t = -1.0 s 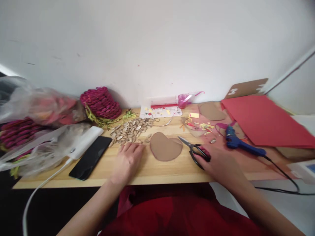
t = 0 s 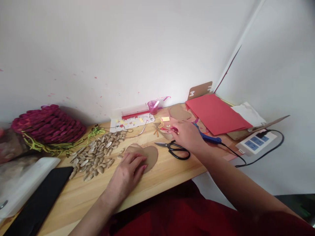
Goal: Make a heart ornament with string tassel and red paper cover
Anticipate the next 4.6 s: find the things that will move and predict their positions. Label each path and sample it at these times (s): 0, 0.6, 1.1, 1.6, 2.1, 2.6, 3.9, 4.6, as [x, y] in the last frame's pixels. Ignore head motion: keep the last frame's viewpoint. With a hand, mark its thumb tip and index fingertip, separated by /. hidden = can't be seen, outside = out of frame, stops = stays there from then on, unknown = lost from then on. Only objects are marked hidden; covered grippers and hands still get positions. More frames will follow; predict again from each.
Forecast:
yellow string loop: [161, 127] [157, 123] [163, 112] [155, 118] [162, 124] [151, 132] [141, 130] [148, 138]
left hand: [143, 165]/[147, 160] [140, 162]/[144, 161] [140, 153]/[143, 149] [154, 126]/[148, 114] [147, 129]/[146, 129] [145, 139]/[147, 140] [134, 125]/[131, 126] [150, 139]/[151, 138]
right hand: [170, 130]/[170, 130] [166, 120]/[167, 121] [166, 110]/[168, 112] [159, 118]/[162, 119] [165, 121]/[164, 121] [156, 129]/[155, 130] [146, 135]/[145, 140] [149, 137]/[152, 143]

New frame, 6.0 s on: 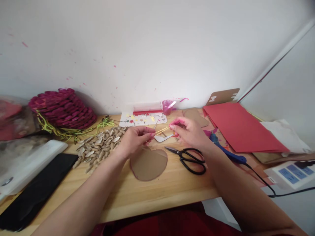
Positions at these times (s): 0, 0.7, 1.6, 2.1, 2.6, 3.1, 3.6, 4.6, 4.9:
yellow string loop: [161, 131] [164, 131] [167, 133] [160, 145] [164, 140] [165, 136] [166, 135] [161, 139] [155, 140]
left hand: [158, 135]/[155, 134] [157, 136]/[153, 140] [156, 131]/[155, 128] [162, 133]/[166, 136] [161, 137]/[165, 137] [166, 146]/[163, 144] [163, 148]/[160, 148] [167, 142]/[163, 141] [162, 136]/[158, 138]
right hand: [170, 125]/[171, 128] [174, 123]/[174, 126] [171, 128]/[171, 130] [165, 138]/[164, 140] [172, 128]/[171, 131] [173, 127]/[172, 129] [174, 126]/[174, 129] [167, 136]/[166, 139] [175, 137]/[178, 139]

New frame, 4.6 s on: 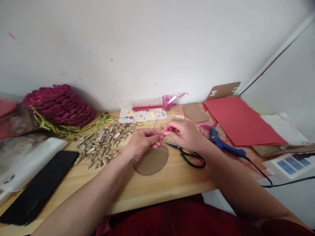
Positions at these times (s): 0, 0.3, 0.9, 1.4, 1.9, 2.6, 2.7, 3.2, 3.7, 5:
black scissors: [188, 155] [188, 155] [189, 153] [179, 150] [174, 146] [182, 150] [189, 146] [189, 158] [194, 161] [190, 164]
yellow string loop: [162, 134] [156, 136] [152, 137] [153, 135] [153, 140] [155, 144] [155, 144] [148, 137] [138, 127] [155, 150]
left hand: [168, 137]/[164, 137] [163, 131]/[159, 133] [158, 126]/[158, 127] [158, 124]/[155, 125] [162, 129]/[159, 130] [165, 133]/[161, 134] [165, 134]/[162, 135] [157, 127]/[153, 129] [144, 116]/[142, 119] [153, 147]/[153, 149]
right hand: [167, 131]/[167, 134] [176, 132]/[179, 134] [189, 155]/[193, 155] [173, 153]/[179, 163] [166, 150]/[176, 160] [174, 149]/[181, 163] [182, 144]/[187, 159] [190, 162]/[196, 162] [195, 163]/[203, 165] [168, 140]/[171, 139]

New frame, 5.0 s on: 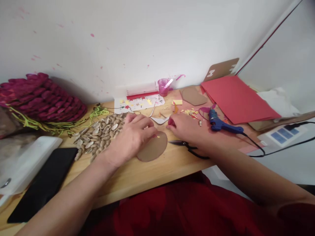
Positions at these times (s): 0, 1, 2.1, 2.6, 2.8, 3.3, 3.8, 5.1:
yellow string loop: [157, 136] [151, 144] stops
white paper scrap: [160, 120] [160, 120] [166, 118] [170, 114] [168, 115] [166, 119] [168, 115] hidden
left hand: [155, 133]/[155, 136] [140, 121]/[141, 121] [168, 121]/[167, 116] [168, 118]/[166, 118] [170, 119]/[167, 117] [170, 123]/[167, 111] [172, 123]/[168, 112] [186, 121]/[180, 108]
right hand: [168, 125]/[171, 124] [167, 109]/[166, 111] [186, 104]/[185, 105] [187, 108]/[186, 110] [189, 102]/[187, 105] [193, 120]/[191, 119] [191, 124]/[193, 120] unknown

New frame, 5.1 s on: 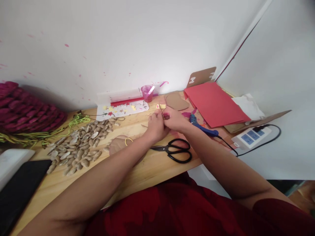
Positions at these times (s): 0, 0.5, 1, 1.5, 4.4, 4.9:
left hand: [168, 126]/[163, 114] [162, 120]/[163, 114] [164, 119]/[165, 118] [166, 120]/[166, 118] unknown

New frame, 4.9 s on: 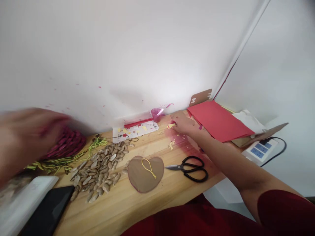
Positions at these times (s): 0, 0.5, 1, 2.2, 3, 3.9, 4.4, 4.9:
small yellow paper rectangle: [171, 125] [166, 123] [155, 125] stops
right hand: [174, 127]/[172, 124] [166, 123]/[168, 125] [166, 127]/[162, 126] [174, 151]/[171, 129] [179, 146]/[176, 130] [173, 150]/[169, 141] [168, 150]/[166, 138] [172, 151]/[170, 141]

